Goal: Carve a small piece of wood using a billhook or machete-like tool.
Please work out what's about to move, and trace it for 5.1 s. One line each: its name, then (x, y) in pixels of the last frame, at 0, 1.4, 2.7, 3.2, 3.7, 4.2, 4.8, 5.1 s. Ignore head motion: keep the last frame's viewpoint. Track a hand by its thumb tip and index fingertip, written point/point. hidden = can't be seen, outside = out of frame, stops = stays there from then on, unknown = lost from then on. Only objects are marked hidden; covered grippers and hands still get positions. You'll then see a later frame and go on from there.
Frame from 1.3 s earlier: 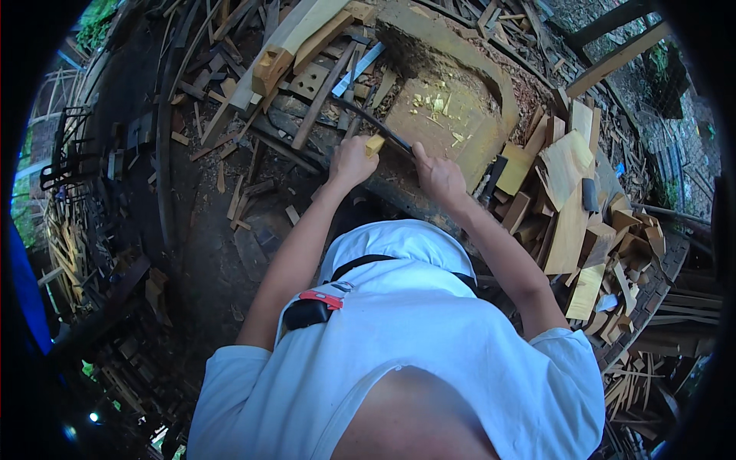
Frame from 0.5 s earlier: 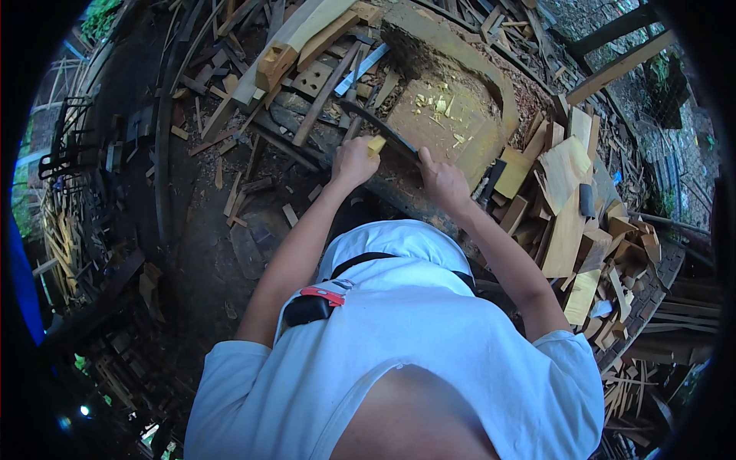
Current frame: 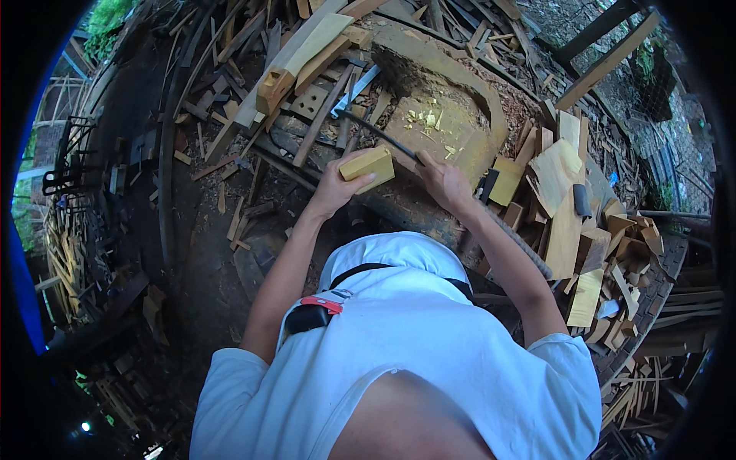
small yellow wood block: (369, 169) (369, 157) (372, 156) (373, 155) (369, 166) (369, 163) (379, 156) (390, 155)
long-handled curved billhook: (427, 164) (444, 136) (423, 172) (425, 169) (429, 169) (444, 128) (454, 133) (454, 133)
left hand: (374, 178)/(374, 155) (369, 169)/(368, 151) (373, 167)/(365, 159) (372, 166)/(365, 157) (374, 177)/(376, 155) (371, 174)/(371, 146) (349, 132)/(370, 133) (352, 135)/(372, 133)
right hand: (422, 169)/(421, 156) (427, 142)/(426, 127) (424, 178)/(424, 172) (427, 179)/(428, 173) (430, 172)/(427, 163) (442, 133)/(428, 111) (410, 171)/(401, 145) (414, 170)/(410, 150)

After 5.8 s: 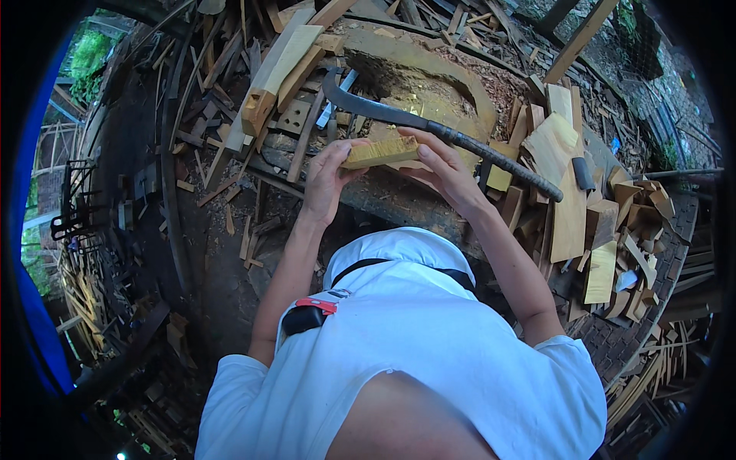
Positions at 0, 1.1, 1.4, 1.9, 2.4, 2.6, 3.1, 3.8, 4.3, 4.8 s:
small yellow wood block: (378, 153) (367, 143) (379, 151) (366, 170) stops
long-handled curved billhook: (435, 128) (435, 128) (435, 128) (432, 127) (419, 155) (412, 176) (406, 174) (412, 173) (428, 161) (420, 174)
left hand: (341, 146)/(362, 144) (334, 139)/(329, 122) (320, 144)/(328, 118) (365, 167)/(363, 156) (370, 176)/(364, 162) (374, 174)/(370, 160) (373, 170)/(370, 157) (372, 173)/(368, 158) (355, 179)/(362, 160) (363, 166)/(363, 160)
right hand: (421, 149)/(401, 134) (415, 139)/(408, 129) (415, 140)/(405, 126) (420, 131)/(415, 114) (420, 167)/(412, 141) (419, 188)/(402, 149) (412, 188)/(393, 148) (422, 189)/(402, 153) (420, 160)/(416, 146) (414, 176)/(421, 171)

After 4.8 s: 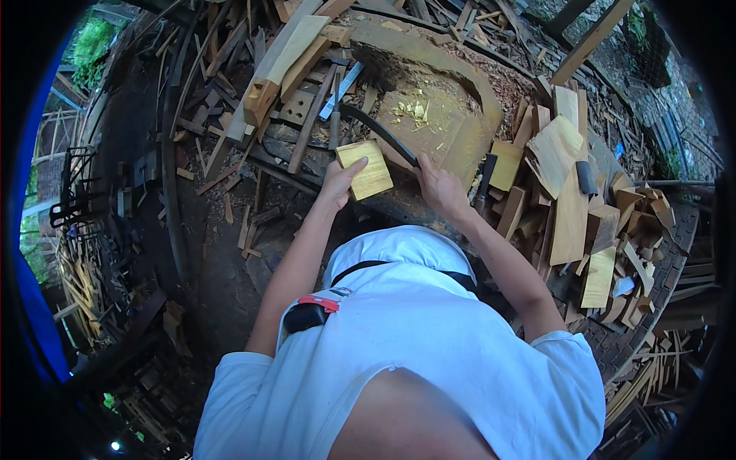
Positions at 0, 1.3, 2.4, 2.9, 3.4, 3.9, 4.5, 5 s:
long-handled curved billhook: (423, 170) (416, 165) (416, 160) (428, 148) (420, 166) (415, 163) (408, 156) (408, 142)
left hand: (366, 160)/(366, 154) (363, 160)/(363, 152) (350, 171)/(359, 157) (354, 165)/(363, 156) (369, 150)/(365, 147) (371, 152)/(367, 149) (363, 150)/(360, 149) (362, 150)/(361, 148)
right hand: (417, 172)/(424, 168) (412, 167)/(415, 161) (412, 161)/(412, 153) (418, 151)/(413, 127) (425, 175)/(411, 140) (420, 169)/(405, 138) (415, 163)/(397, 128) (409, 148)/(396, 116)

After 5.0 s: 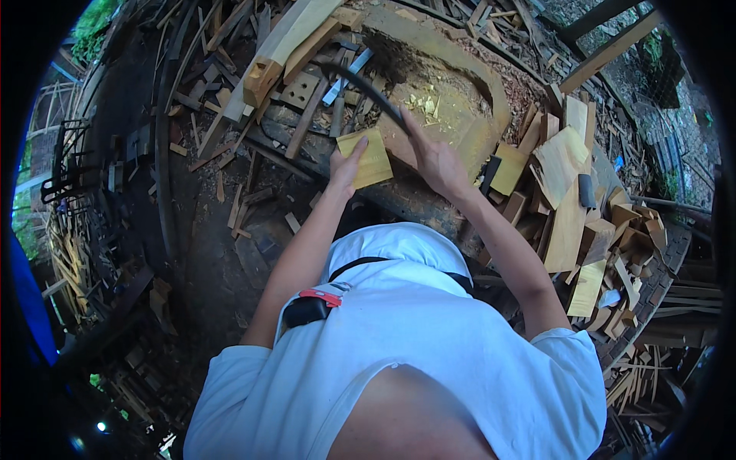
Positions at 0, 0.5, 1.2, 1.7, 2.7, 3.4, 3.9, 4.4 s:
small yellow wood block: (365, 158) (366, 159) (362, 175) (367, 165) (364, 156) (367, 162) stops
long-handled curved billhook: (416, 138) (417, 152) (443, 115) (449, 125) (444, 121) (411, 155) (410, 153) (411, 145)
left hand: (366, 140)/(364, 138) (367, 141)/(365, 140) (354, 156)/(367, 147) (375, 154)/(377, 142) (357, 134)/(361, 141) (361, 142)/(361, 144) stops
right hand: (416, 145)/(406, 110) (417, 156)/(407, 125) (433, 118)/(425, 100) (411, 134)/(402, 143) (434, 125)/(432, 105) (412, 164)/(404, 130) (414, 166)/(403, 131) (414, 159)/(404, 121)

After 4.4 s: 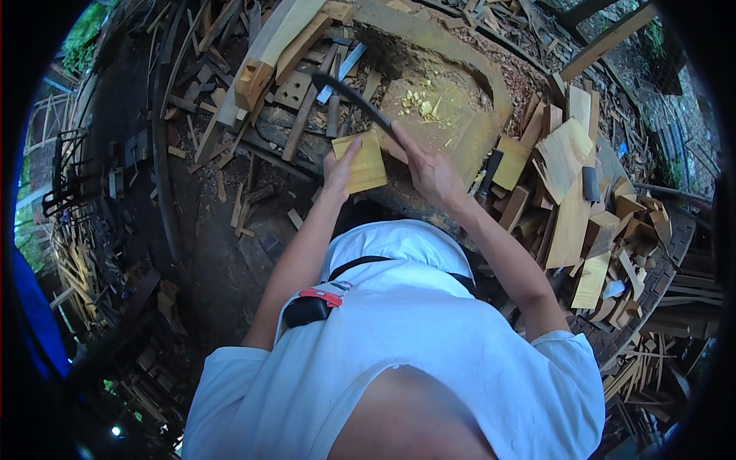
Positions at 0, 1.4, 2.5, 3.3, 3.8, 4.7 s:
small yellow wood block: (360, 162) (363, 161) (365, 160) (363, 178) (367, 175) (377, 160)
long-handled curved billhook: (408, 146) (419, 160) (409, 152) (436, 128) (456, 120) (456, 120)
left hand: (360, 140)/(360, 141) (361, 140)/(362, 141) (361, 138)/(363, 139) (347, 146)/(374, 156) (356, 148)/(374, 146) (384, 142)/(375, 130)
right hand: (413, 159)/(401, 120) (419, 163)/(407, 129) (412, 160)/(399, 128) (434, 133)/(421, 102) (405, 138)/(402, 137) (409, 140)/(407, 129)

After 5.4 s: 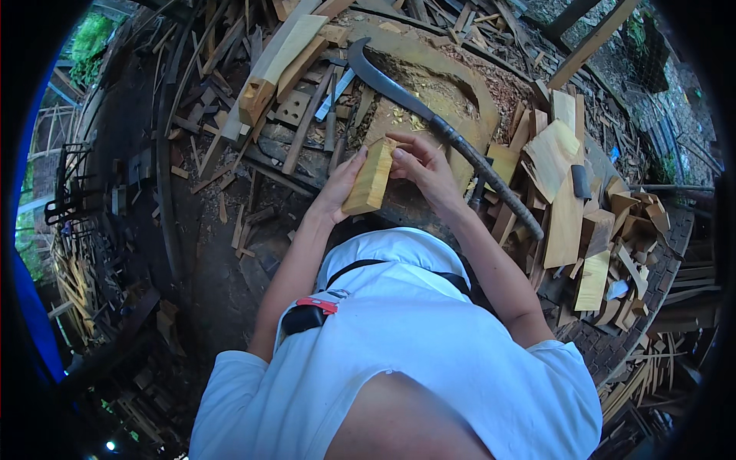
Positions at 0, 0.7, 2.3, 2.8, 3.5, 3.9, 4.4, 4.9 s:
small yellow wood block: (370, 177) (365, 168) (344, 160) (342, 160) (353, 163) (351, 162) (349, 159) (349, 171)
long-handled curved billhook: (443, 127) (443, 127) (408, 167) (404, 164) (416, 173) (410, 166) (409, 162) (425, 149)
left hand: (358, 148)/(376, 153) (345, 160)/(362, 152) (333, 155)/(336, 155) (331, 151)/(334, 152) (347, 160)/(347, 160) (345, 156)/(345, 157) (345, 153)/(344, 155) (335, 164)/(346, 164)
right hand: (398, 149)/(388, 137) (388, 157)/(385, 161) (410, 181)/(404, 151) (410, 177)/(401, 144) (418, 182)/(414, 152) (413, 182)/(404, 150) (413, 179)/(403, 148) (423, 160)/(415, 133)

